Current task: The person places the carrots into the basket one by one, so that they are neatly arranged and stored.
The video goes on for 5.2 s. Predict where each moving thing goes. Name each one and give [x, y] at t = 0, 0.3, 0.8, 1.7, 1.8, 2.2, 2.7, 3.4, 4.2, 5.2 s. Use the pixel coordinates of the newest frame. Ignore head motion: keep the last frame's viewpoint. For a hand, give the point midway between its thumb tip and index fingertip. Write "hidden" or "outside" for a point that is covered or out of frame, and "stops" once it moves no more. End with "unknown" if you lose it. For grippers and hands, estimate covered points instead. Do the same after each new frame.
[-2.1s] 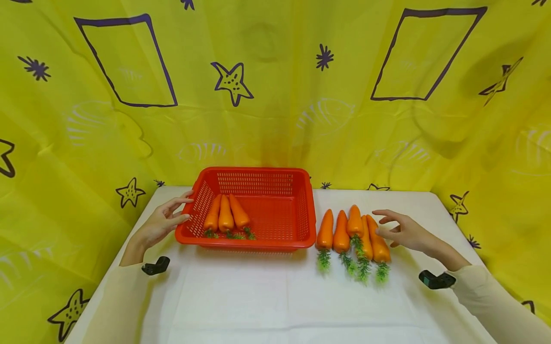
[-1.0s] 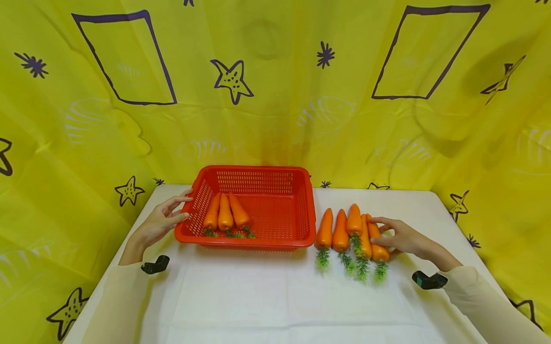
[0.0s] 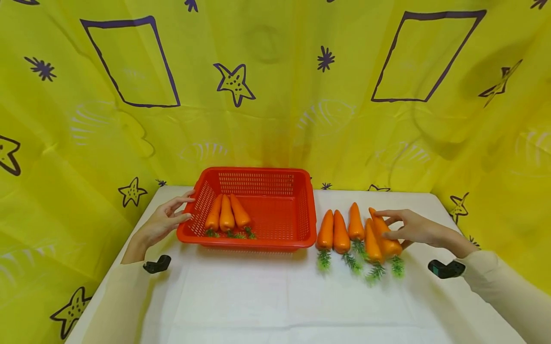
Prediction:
orange toy carrot with green leaves: [386, 234] [391, 221] [388, 208] [365, 197] [360, 196] [325, 190] [285, 188] [259, 202] [254, 213] [254, 215]
right hand: [383, 225] [389, 214] [390, 201] [364, 191] [359, 189] [322, 181] [282, 181] [254, 196] [247, 205] [246, 207]

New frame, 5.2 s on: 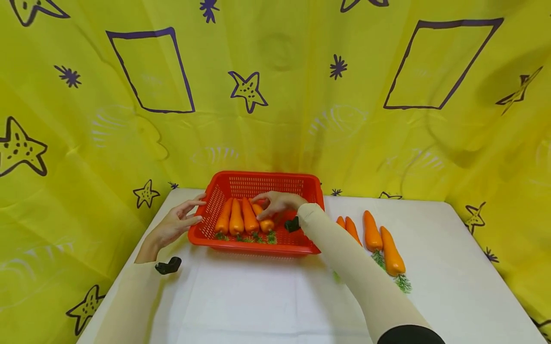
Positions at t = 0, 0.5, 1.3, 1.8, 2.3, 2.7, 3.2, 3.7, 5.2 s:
orange toy carrot with green leaves: [392, 253] [392, 253] [392, 253] [392, 253] [392, 253] [392, 253] [394, 252] [394, 251] [401, 236]
right hand: [256, 211] [267, 200] [328, 193] [368, 205] [388, 215] [393, 231] [391, 243] [389, 244] [400, 230]

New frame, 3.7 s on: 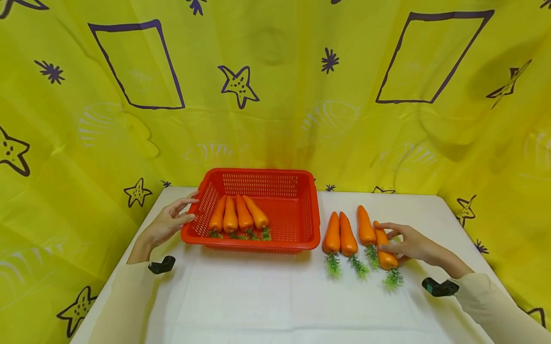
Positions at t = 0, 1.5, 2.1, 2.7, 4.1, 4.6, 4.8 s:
orange toy carrot with green leaves: [385, 247] [392, 232] [392, 217] [356, 195] [268, 207] stops
right hand: [383, 239] [393, 225] [395, 210] [356, 190] [264, 200] [263, 204] [263, 206]

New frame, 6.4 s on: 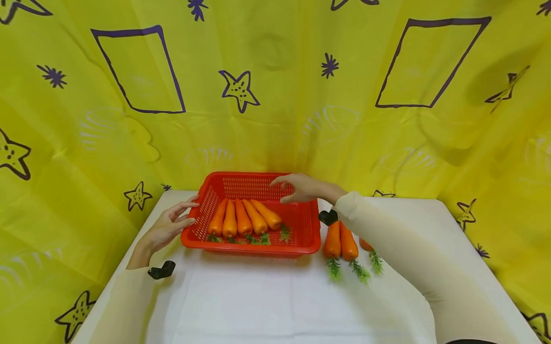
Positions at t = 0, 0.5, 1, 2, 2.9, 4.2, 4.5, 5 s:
orange toy carrot with green leaves: [365, 245] [365, 245] [365, 245] [367, 230] [366, 230] [370, 232] [373, 227] [364, 207]
right hand: [279, 195] [310, 196] [345, 204] [366, 222] [366, 225] [368, 226] [370, 221] [362, 200]

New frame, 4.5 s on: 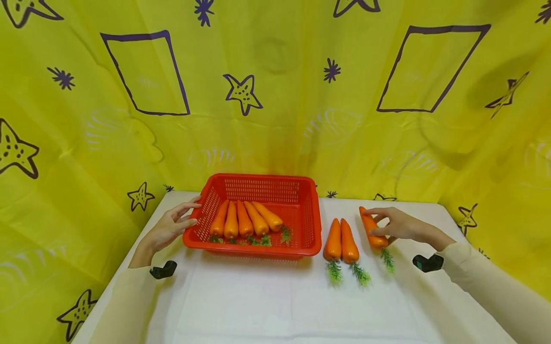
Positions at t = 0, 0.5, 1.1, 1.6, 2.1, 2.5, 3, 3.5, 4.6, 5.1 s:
orange toy carrot with green leaves: [373, 228] [364, 208] [315, 189] [272, 195] [242, 205] [231, 209] [227, 213] stops
right hand: [371, 224] [363, 202] [312, 183] [269, 187] [240, 197] [229, 202] [225, 206] [223, 207] [236, 204] [259, 203]

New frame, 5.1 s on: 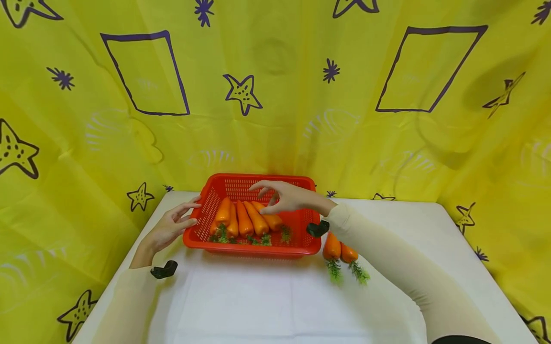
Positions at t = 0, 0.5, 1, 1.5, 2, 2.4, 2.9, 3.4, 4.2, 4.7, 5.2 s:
orange toy carrot with green leaves: [348, 253] [348, 253] [348, 253] [348, 253] [348, 253] [347, 240] [347, 240] [348, 240] [357, 234] [358, 215] [349, 207]
right hand: [259, 203] [305, 203] [350, 212] [355, 218] [353, 226] [348, 233] [345, 234] [345, 234] [353, 229] [359, 211] [350, 204]

